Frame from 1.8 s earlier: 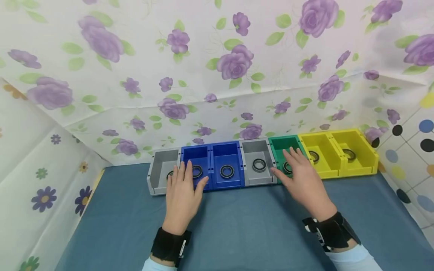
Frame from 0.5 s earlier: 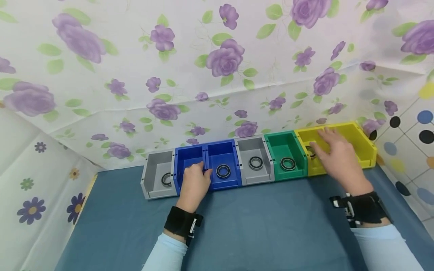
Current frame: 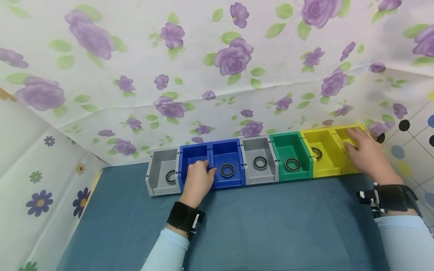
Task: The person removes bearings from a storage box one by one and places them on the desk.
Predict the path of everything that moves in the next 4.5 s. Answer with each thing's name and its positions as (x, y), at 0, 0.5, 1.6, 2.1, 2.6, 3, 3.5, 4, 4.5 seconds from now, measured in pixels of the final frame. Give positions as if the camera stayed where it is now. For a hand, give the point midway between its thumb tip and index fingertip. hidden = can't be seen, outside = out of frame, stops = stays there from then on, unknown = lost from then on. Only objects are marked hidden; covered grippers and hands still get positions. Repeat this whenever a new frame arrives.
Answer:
black ring bearing: (353, 151) (353, 151) hidden hidden (354, 151) (362, 145) (357, 163) (345, 184) (336, 194)

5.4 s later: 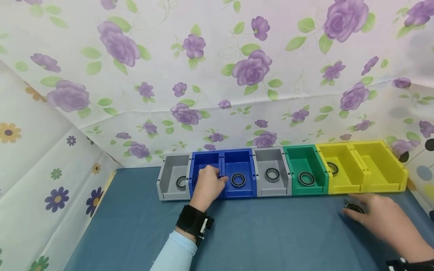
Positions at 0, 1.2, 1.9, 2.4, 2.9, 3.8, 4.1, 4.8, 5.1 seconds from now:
black ring bearing: (332, 168) (332, 168) (332, 170) (333, 171) (335, 173) (342, 171) (349, 174) (343, 202) (336, 210)
right hand: (338, 203) (325, 167) (322, 168) (323, 175) (325, 177) (327, 170) (335, 173) (324, 203) (320, 212)

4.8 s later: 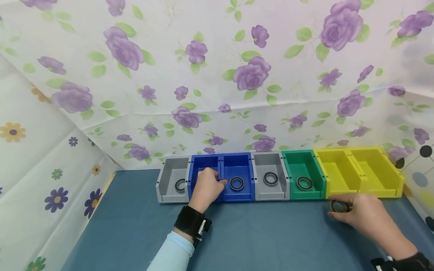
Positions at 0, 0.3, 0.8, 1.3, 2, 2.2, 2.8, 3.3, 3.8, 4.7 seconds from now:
black ring bearing: (340, 205) (334, 213) (331, 219) stops
black ring bearing: (304, 183) (304, 183) (304, 183) (304, 183) (304, 183) (304, 183) (304, 183) (300, 180) (296, 179) (295, 180)
right hand: (322, 207) (318, 216) (317, 222) (316, 222) (314, 210) (308, 196) (294, 178) (292, 180) stops

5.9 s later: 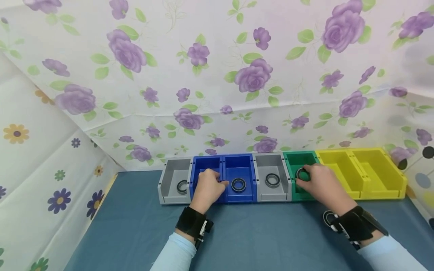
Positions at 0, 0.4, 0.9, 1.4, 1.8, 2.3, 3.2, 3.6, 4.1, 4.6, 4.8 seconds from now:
black ring bearing: (303, 175) (308, 175) (308, 193) (306, 211) (304, 217) (304, 221) stops
left hand: (222, 183) (223, 181) (223, 177) (222, 177) (222, 177) (223, 177) (223, 181) (223, 177) (223, 178) (234, 166) (256, 167)
right hand: (295, 174) (296, 173) (296, 192) (295, 213) (294, 217) (296, 223) (300, 178) (313, 164) (317, 172) stops

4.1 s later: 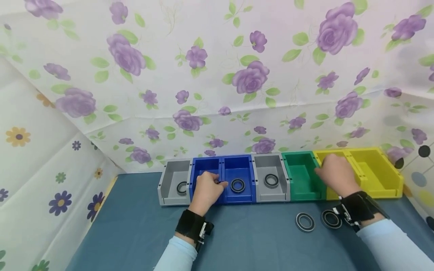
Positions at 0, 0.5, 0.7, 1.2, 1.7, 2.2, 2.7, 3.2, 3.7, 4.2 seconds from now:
black ring bearing: (271, 181) (271, 181) (271, 181) hidden hidden hidden (284, 180) (275, 170) (276, 181) (275, 199)
left hand: (222, 178) (233, 167) (255, 167) (277, 171) (276, 174) (276, 180) (275, 182) (278, 175) (279, 178) (277, 196)

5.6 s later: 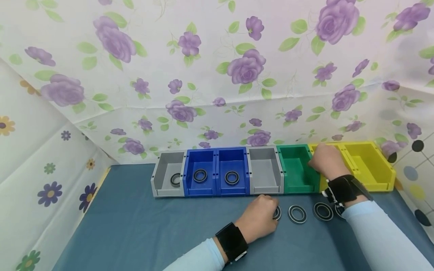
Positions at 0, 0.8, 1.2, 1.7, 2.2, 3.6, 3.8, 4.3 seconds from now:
left hand: (271, 213) (277, 205) (259, 171) (238, 161) (237, 167) (237, 181) stops

